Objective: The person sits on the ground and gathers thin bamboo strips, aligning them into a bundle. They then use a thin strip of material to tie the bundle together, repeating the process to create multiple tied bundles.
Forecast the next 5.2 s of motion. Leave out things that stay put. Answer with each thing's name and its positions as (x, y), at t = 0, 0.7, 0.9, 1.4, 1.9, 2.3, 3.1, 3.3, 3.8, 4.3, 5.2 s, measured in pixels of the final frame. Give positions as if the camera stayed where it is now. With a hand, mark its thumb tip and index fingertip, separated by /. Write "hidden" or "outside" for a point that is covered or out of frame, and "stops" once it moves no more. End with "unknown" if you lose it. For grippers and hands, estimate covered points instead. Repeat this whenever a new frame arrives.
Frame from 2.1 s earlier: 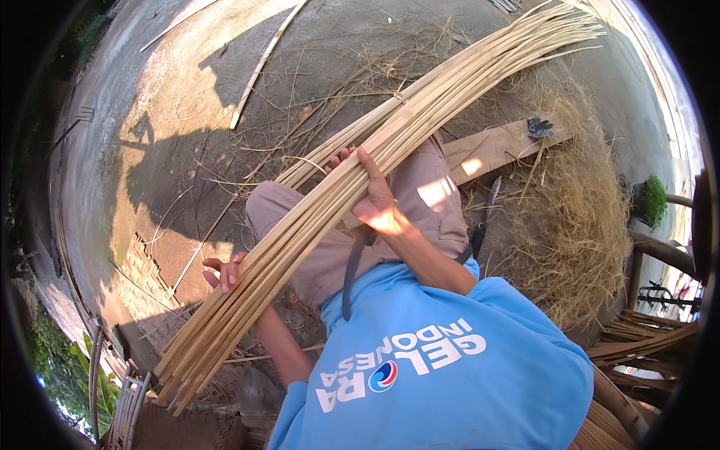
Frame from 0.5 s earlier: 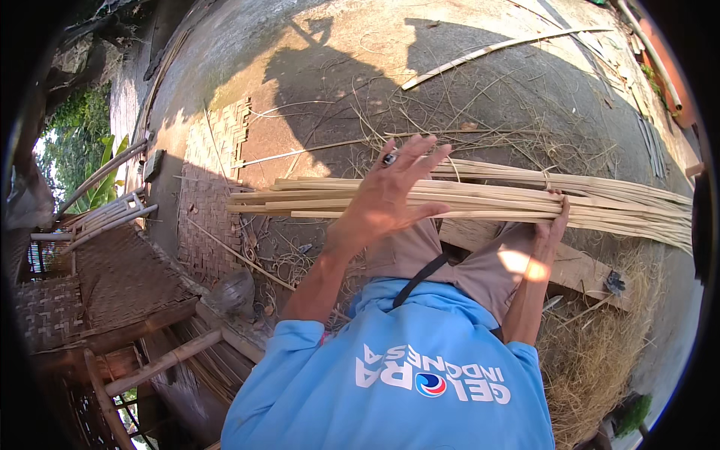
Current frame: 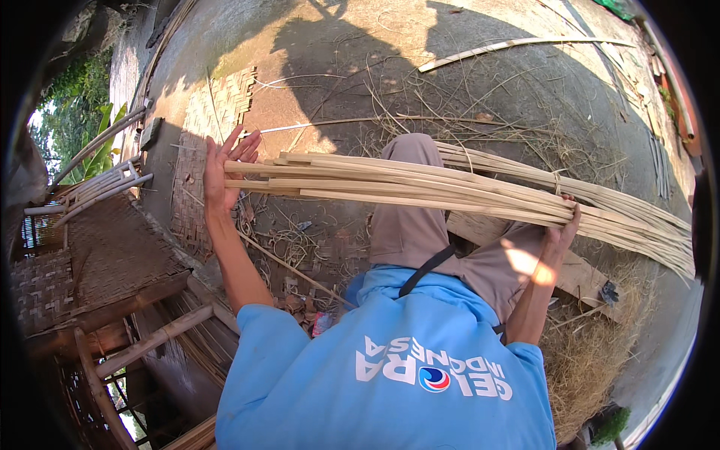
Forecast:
loose bundle of long bamboo strips: (478, 195) (496, 200) (497, 197) (499, 202) (497, 203) (498, 203) (503, 199) (510, 201) (498, 238) (518, 273) (552, 233)
left hand: (207, 139)/(241, 127) (252, 136)/(286, 134) (279, 130)/(309, 123) (311, 178)/(302, 175) (335, 190)/(314, 192) (363, 199)/(355, 204) (403, 141)/(404, 142) (461, 195)/(465, 157) (413, 265)/(426, 202) (478, 303)/(466, 292) (466, 255)/(463, 250)
right hand: (576, 204)/(571, 199) (578, 206)/(571, 201) (579, 207)/(573, 199) (583, 210)/(577, 205) (581, 210)/(574, 203) (581, 209)/(573, 202) (580, 207)/(571, 200) (580, 209)/(573, 204) (551, 232)/(544, 233) (542, 266)/(532, 262) (552, 317)/(550, 312)

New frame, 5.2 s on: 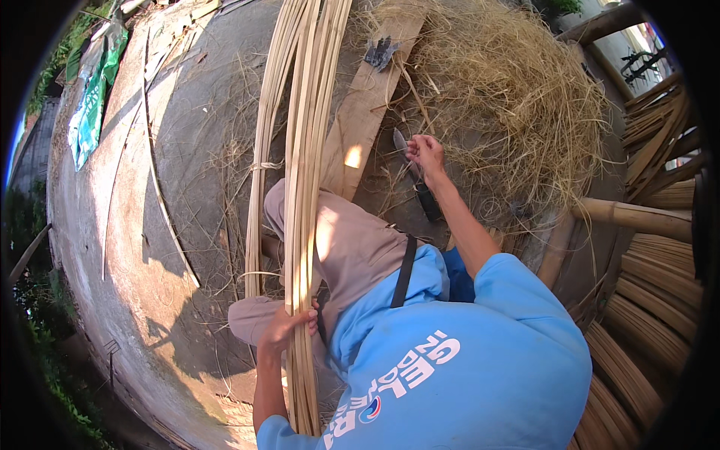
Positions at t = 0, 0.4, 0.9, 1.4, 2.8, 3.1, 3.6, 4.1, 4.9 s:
loose bundle of long bamboo strips: (302, 180) (300, 181) (301, 184) (301, 186) (290, 266) stops
thin bamboo tying strip: (414, 93) (409, 89) (426, 169) (400, 142) (312, 211) (276, 200) (214, 246) (209, 274) (265, 307)
split bamboo strip piece: hidden hidden hidden hidden hidden hidden hidden (190, 275) (199, 291)
small dark cloth scrap: (381, 53) (381, 53) (349, 115) stops
left hand: (315, 312)/(316, 306) (312, 311)/(314, 303) (312, 310)/(315, 299) (311, 310)/(313, 297) (294, 225)/(285, 202) (238, 218)/(247, 212) (218, 249)/(228, 237) (200, 287)/(206, 273) (202, 297)/(208, 281)
right hand: (416, 135)/(412, 136) (395, 96)/(393, 95) (436, 187)/(434, 184) (428, 166)/(431, 162) (354, 166)/(345, 203) (341, 144)/(323, 155) (204, 222)/(207, 220) (210, 260)/(213, 262) (265, 281)/(269, 284)

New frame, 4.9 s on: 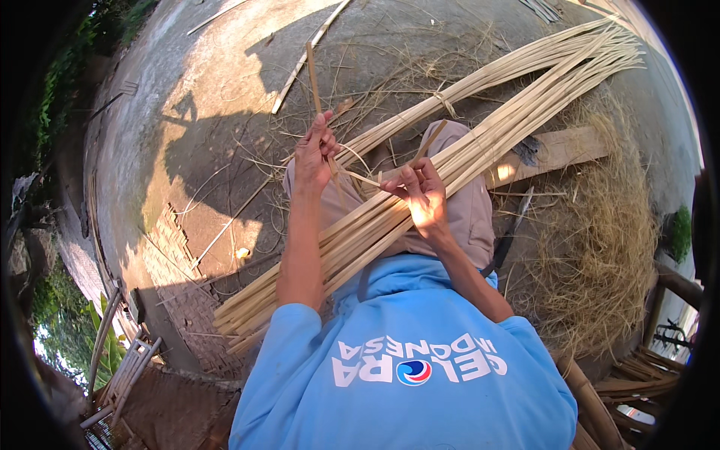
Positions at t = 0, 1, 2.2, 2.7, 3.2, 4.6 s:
thin bamboo tying strip: (385, 184) (389, 127) (438, 105) (427, 112) (445, 109) (468, 112)
split bamboo strip piece: (318, 110) (244, 156) (259, 132) (286, 115) (295, 135) (251, 155)
left hand: (319, 117)/(332, 114) (244, 148)/(259, 166) (273, 151)/(278, 136) (296, 149)/(293, 132) (304, 156)/(313, 143) (437, 112)/(448, 119)
right hand: (404, 168)/(398, 173) (382, 132)/(380, 150) (441, 96)/(430, 109) (430, 92)/(417, 105) (460, 97)/(447, 105) (453, 117)/(450, 102)

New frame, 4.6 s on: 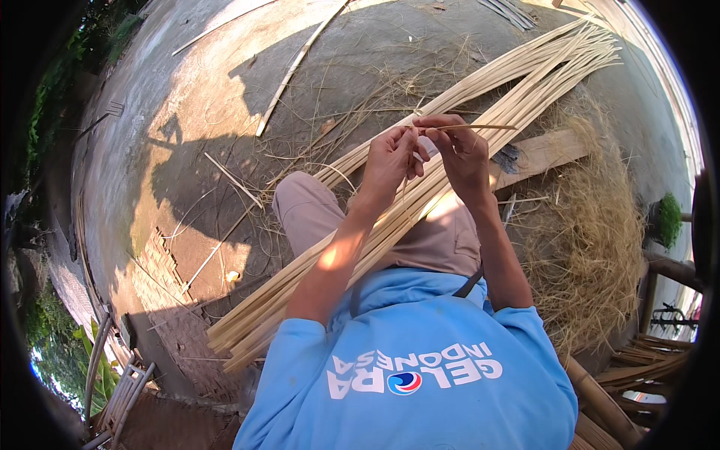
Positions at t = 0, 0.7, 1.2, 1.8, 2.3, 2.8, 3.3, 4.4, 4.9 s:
thin bamboo tying strip: (444, 127) (459, 200) (457, 178) (450, 185) (467, 183) (497, 189) (478, 213) (403, 219) (402, 219)
left hand: (415, 130)/(426, 136) (452, 218)/(462, 220) (456, 217)/(464, 220) (458, 237)/(464, 239) (462, 240)/(462, 243) (395, 185)/(379, 177) (387, 219)/(395, 227) (400, 228)/(396, 231) (406, 230)/(403, 235)
right hand: (431, 134)/(427, 120) (467, 196)/(465, 194) (486, 182)/(484, 187) (459, 204)/(458, 213) (472, 196)/(463, 201) (495, 201)/(489, 198) (480, 224)/(476, 223) (411, 219)/(406, 213) (385, 217)/(383, 209)

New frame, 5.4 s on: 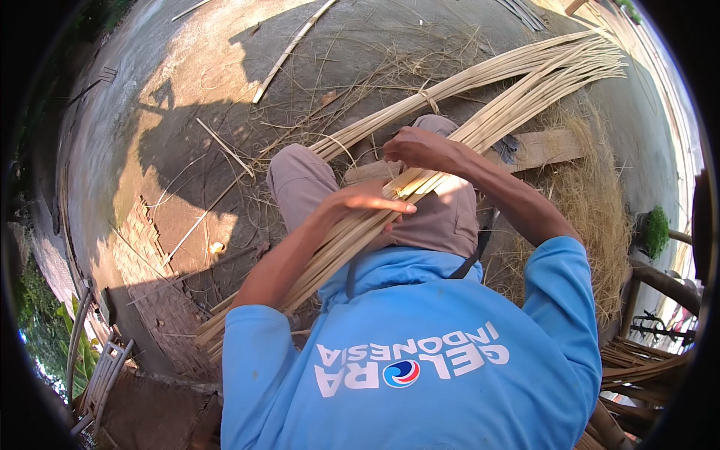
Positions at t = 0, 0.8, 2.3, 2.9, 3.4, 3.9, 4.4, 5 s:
loose bundle of long bamboo strips: (433, 171) (418, 187) (423, 175) stops
thin bamboo tying strip: (398, 171) (419, 37) (394, 135) (385, 125) (380, 138) (372, 126) (420, 101) (430, 86)
left hand: (412, 204)/(404, 208) (413, 216)/(409, 212) (385, 169)/(375, 149) (376, 154)/(383, 167) (375, 153)/(368, 168) (370, 154)/(363, 173) (366, 161)/(384, 164) (379, 170)/(384, 167)
right hand: (390, 159)/(390, 158) (410, 42)/(416, 48) (414, 141)/(420, 154) (404, 138)/(417, 149) (400, 148)/(408, 160) (399, 144)/(404, 156) (433, 121)/(433, 131) (431, 112)/(431, 126)

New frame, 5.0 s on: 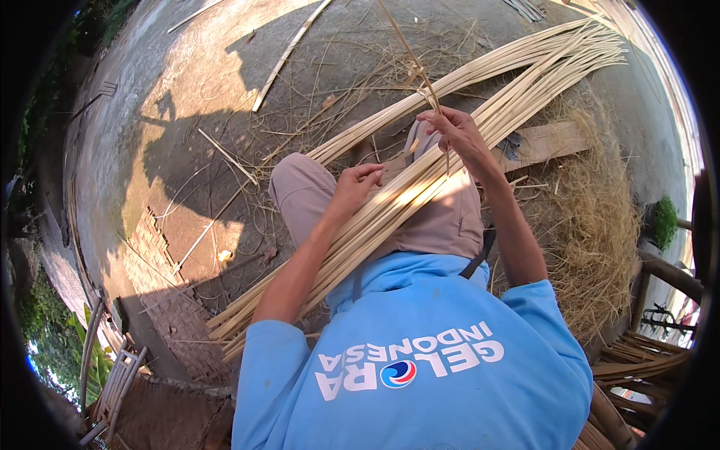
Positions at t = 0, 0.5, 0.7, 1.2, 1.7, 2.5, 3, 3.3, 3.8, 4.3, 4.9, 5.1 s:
loose bundle of long bamboo strips: (425, 177) (425, 177) (426, 175) (426, 177) (426, 177) (445, 168) (451, 165) (450, 161) (453, 149) (447, 163) (464, 174) (460, 175)
thin bamboo tying strip: (428, 88) (473, 132) (458, 134) (417, 131) (412, 131) (538, 147) (477, 175) (504, 177) (419, 187) (426, 206) stops
left hand: (381, 174)/(386, 171) (405, 176)/(403, 164) (421, 174)/(415, 165) (411, 170)/(415, 173) (392, 159)/(400, 163) (407, 163)/(403, 175) (414, 185)/(427, 202) (419, 187)/(416, 200) (428, 171)/(419, 187) (421, 197)/(417, 200) (439, 220)/(431, 224) (436, 218)/(427, 220)
right hand: (429, 114)/(430, 129) (455, 155)/(456, 170) (445, 162)/(443, 178) (434, 169)/(437, 184) (434, 171)/(437, 185) (529, 151)/(521, 165) (488, 195)/(478, 208) (504, 196)/(496, 197) (419, 171)/(411, 172) (441, 222)/(440, 226) (429, 202)/(418, 198) (428, 200)/(422, 192)

